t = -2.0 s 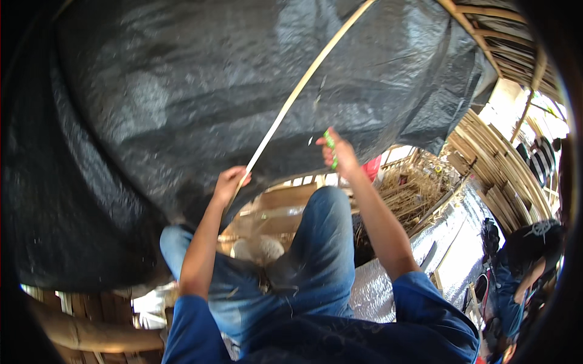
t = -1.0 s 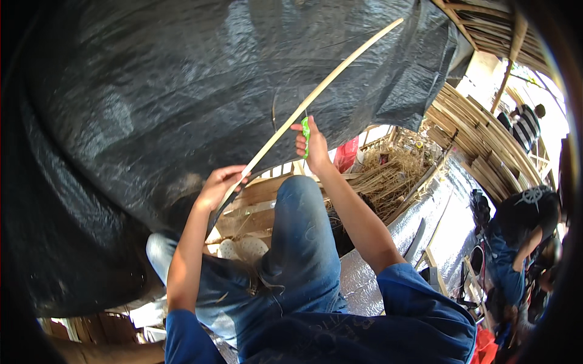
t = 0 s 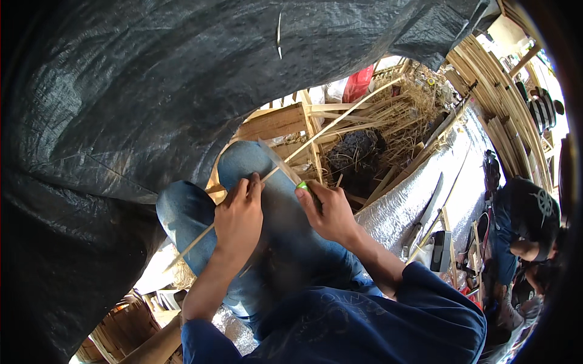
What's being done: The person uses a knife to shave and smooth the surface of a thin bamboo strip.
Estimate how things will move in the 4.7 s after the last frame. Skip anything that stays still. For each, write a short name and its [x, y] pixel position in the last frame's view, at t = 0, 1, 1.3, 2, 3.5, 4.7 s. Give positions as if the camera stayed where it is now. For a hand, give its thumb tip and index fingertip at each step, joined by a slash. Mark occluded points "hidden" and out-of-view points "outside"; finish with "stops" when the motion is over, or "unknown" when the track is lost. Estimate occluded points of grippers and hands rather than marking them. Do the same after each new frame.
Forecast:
thin bamboo strip: [281, 165] [274, 159] [284, 151] [285, 176] [297, 167] [317, 157]
small green-handled knife: [295, 178] [376, 114] [372, 130] [354, 115] [332, 205] [306, 216]
left hand: [258, 188]/[254, 179] [255, 188]/[255, 175] [261, 183]/[260, 171] [253, 220]/[246, 224] [279, 206]/[269, 217] [265, 222]/[270, 243]
right hand: [299, 192]/[307, 196] [369, 116]/[370, 128] [368, 133]/[357, 148] [349, 115]/[342, 129] [322, 200]/[330, 210] [312, 208]/[317, 212]

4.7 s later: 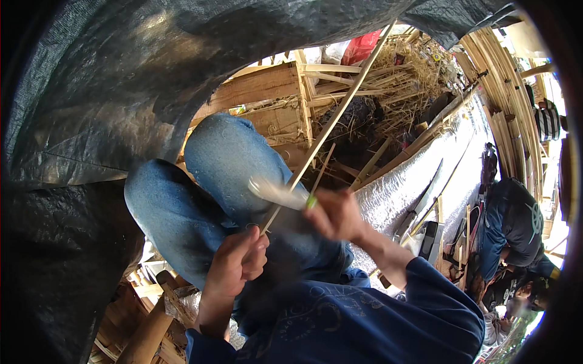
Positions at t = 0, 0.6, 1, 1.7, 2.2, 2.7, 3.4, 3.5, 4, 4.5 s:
thin bamboo strip: [321, 142] [328, 147] [327, 150] [342, 149] [369, 136] [376, 88] [348, 82] [350, 85] stops
small green-handled knife: [299, 200] [300, 214] [375, 109] [365, 118] [368, 184] [365, 231] [364, 236] stops
left hand: [252, 226]/[259, 251] [254, 267]/[260, 288] [251, 274]/[257, 295] [252, 278]/[256, 295] [279, 237]/[277, 250] [293, 176]/[283, 184] [277, 180]/[269, 188] [275, 179]/[268, 188] [276, 181]/[272, 187] [278, 181]/[274, 187]
right hand: [309, 203]/[315, 205] [317, 210]/[322, 210] [374, 112]/[372, 133] [377, 114]/[362, 130] [395, 123]/[373, 126] [361, 239]/[373, 235] [392, 277]/[399, 278] [394, 277]/[399, 279] [395, 279]/[397, 277] [388, 282]/[397, 277]

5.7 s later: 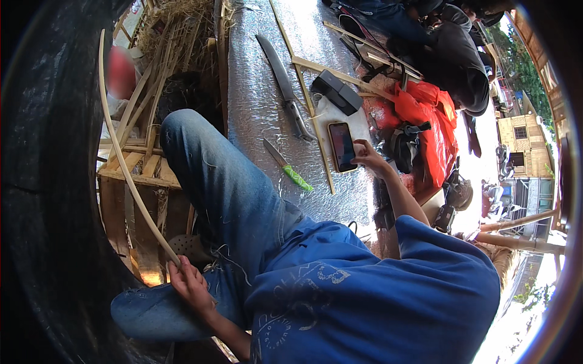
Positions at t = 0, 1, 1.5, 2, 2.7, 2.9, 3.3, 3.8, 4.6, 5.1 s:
thin bamboo strip: [118, 155] [120, 158] [118, 155] [116, 151] [141, 232] [143, 260] [163, 273] [184, 260] [174, 229] [165, 226]
small green-handled knife: [286, 167] [286, 167] [286, 167] [288, 169] [291, 155] [291, 153] [291, 151] [291, 148] [203, 215] [205, 241]
right hand: [352, 163]/[353, 143] [350, 156]/[352, 141] [350, 150]/[353, 141] [294, 182]/[299, 164] [294, 171]/[299, 160] [297, 164]/[301, 156] [295, 161]/[300, 155] [290, 162]/[298, 158] [205, 211]/[215, 212] [208, 243]/[220, 236]

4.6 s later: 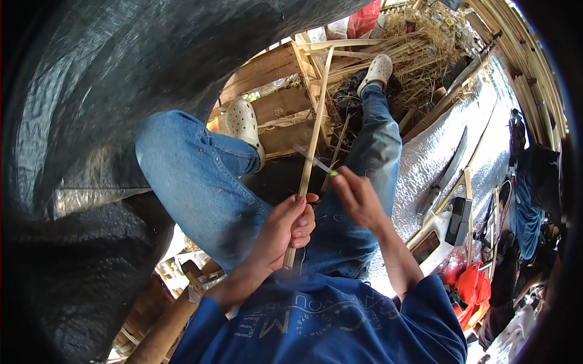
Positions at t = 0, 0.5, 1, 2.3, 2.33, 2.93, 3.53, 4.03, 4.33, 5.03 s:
thin bamboo strip: [312, 150] [304, 139] [301, 145] [293, 151] [293, 150] [293, 152] [284, 174] [276, 196] [270, 210] [284, 184]
small green-handled knife: [328, 170] [302, 185] [298, 202] [296, 198] [296, 198] [294, 191] [287, 177] [290, 162] [289, 160] [310, 155]
left hand: [302, 199]/[318, 198] [283, 206]/[305, 205] [283, 205]/[290, 221] [281, 194]/[286, 212] [281, 194]/[288, 212] [277, 205]/[281, 224] [257, 257]/[260, 275] [239, 289]/[246, 307] [236, 302]/[242, 318] [239, 280]/[243, 298]
right hand: [341, 173]/[339, 180] [307, 187]/[316, 195] [299, 205]/[310, 209] [295, 200]/[299, 204] [295, 200]/[299, 205] [295, 187]/[300, 198] [292, 176]/[296, 185] [296, 170]/[300, 174] [295, 163]/[299, 173] [300, 167]/[307, 177]

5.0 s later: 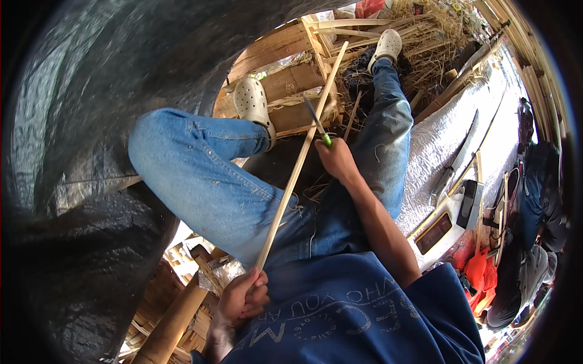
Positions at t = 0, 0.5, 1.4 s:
thin bamboo strip: [300, 162] [309, 131] [302, 151]
small green-handled knife: [322, 133] [299, 186] [302, 158]
left hand: [253, 264]/[259, 284] [292, 191]/[303, 200] [285, 234]/[284, 242]
right hand: [313, 145]/[320, 155] [305, 185]/[308, 189] [314, 161]/[315, 170]

